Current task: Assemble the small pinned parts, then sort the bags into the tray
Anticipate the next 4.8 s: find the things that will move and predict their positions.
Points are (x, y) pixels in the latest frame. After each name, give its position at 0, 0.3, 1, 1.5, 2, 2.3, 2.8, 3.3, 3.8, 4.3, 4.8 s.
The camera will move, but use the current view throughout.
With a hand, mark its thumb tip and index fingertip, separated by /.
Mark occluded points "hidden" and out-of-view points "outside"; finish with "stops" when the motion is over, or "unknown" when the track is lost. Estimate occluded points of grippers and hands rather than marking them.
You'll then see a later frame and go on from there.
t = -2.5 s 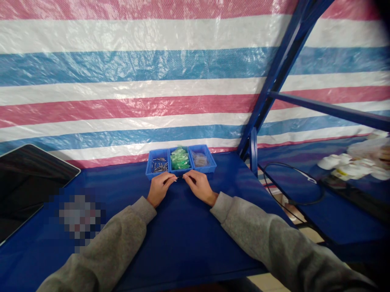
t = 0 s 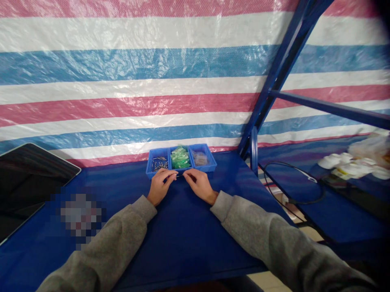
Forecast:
left hand: (175, 176)/(178, 174) (176, 177)/(180, 175) (163, 164)/(167, 162) (174, 179)/(173, 175) (175, 182)/(173, 181) (178, 182)/(175, 182) (175, 182)/(175, 184) (177, 180)/(176, 181) (175, 178)/(174, 178) (171, 175)/(171, 176) (173, 177)/(176, 176)

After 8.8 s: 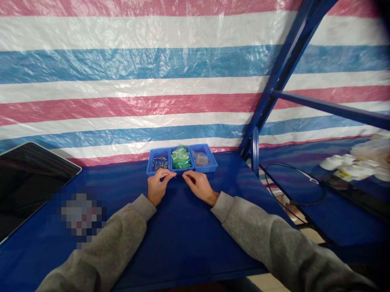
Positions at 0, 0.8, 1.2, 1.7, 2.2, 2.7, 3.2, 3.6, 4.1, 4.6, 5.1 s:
left hand: (173, 175)/(171, 175) (177, 177)/(177, 174) (175, 175)/(173, 174) (175, 176)/(177, 172) (175, 177)/(178, 171) (176, 178)/(177, 177) (165, 165)/(166, 162) (170, 170)/(170, 169) (170, 172)/(169, 171) (169, 175)/(169, 171) (176, 179)/(177, 175)
right hand: (184, 178)/(182, 178) (187, 176)/(184, 178) (185, 176)/(182, 178) (185, 176)/(182, 178) (186, 177)/(182, 173) (184, 179)/(181, 180) (183, 179)/(181, 180) (184, 180)/(181, 181) (184, 180)/(181, 181) (184, 180)/(181, 182) (186, 169)/(184, 163)

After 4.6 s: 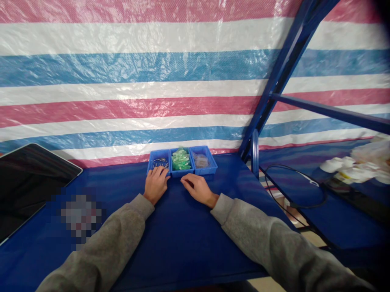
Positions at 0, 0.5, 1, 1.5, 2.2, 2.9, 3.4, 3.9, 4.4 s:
blue plastic bin: (160, 163) (164, 162) (179, 168) (177, 170) (177, 169) (179, 165) (182, 156) (159, 159) (161, 162)
pile of metal pins: (161, 164) (165, 163) (180, 172) (178, 175) (179, 191) stops
left hand: (169, 176)/(169, 173) (176, 180)/(177, 177) (189, 191)/(188, 184) (189, 190)/(164, 166) (191, 191)/(174, 169) unknown
right hand: (184, 181)/(181, 183) (186, 170)/(184, 165) (187, 165)/(189, 158) (184, 174)/(187, 156) (179, 185)/(183, 162) (183, 180)/(187, 156) (192, 161)/(197, 148) (195, 163)/(197, 156) (192, 167)/(193, 161)

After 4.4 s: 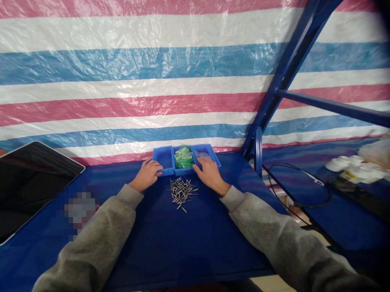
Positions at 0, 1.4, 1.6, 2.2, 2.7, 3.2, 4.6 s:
bunch of green bags: (183, 157) (181, 190) (181, 189) (177, 190) stops
clear bags of brown parts: (204, 156) (204, 156) (204, 156) (202, 156) (202, 155) (185, 187) (202, 201)
left hand: (161, 173)/(163, 173) (182, 191)/(179, 174) (180, 189)/(180, 175) (173, 191)/(182, 181) (173, 190)/(181, 180) (175, 193)/(179, 183) unknown
right hand: (195, 166)/(195, 159) (183, 185)/(182, 181) (188, 176)/(186, 172) unknown

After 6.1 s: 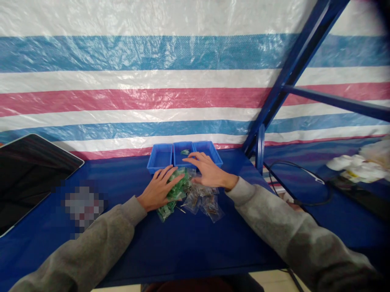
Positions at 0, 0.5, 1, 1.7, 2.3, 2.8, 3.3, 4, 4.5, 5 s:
clear bags of brown parts: (204, 199) (204, 199) (200, 201) (196, 196) (195, 196) (200, 194) (200, 194) (196, 191) stops
left hand: (181, 200)/(184, 176) (178, 212)/(184, 175) (174, 212)/(181, 176) (184, 210)/(187, 183) (177, 194)/(183, 180) (164, 168)/(168, 167) (165, 168)/(168, 163) (172, 208)/(178, 185) (171, 201)/(178, 183) (175, 218)/(179, 186)
right hand: (192, 177)/(184, 160) (181, 154)/(185, 155) (196, 195)/(192, 187) (190, 206)/(190, 178) (193, 200)/(193, 176) (203, 165)/(201, 163) (205, 167)/(203, 157) (196, 207)/(191, 182) (194, 199)/(191, 178) (195, 208)/(193, 178)

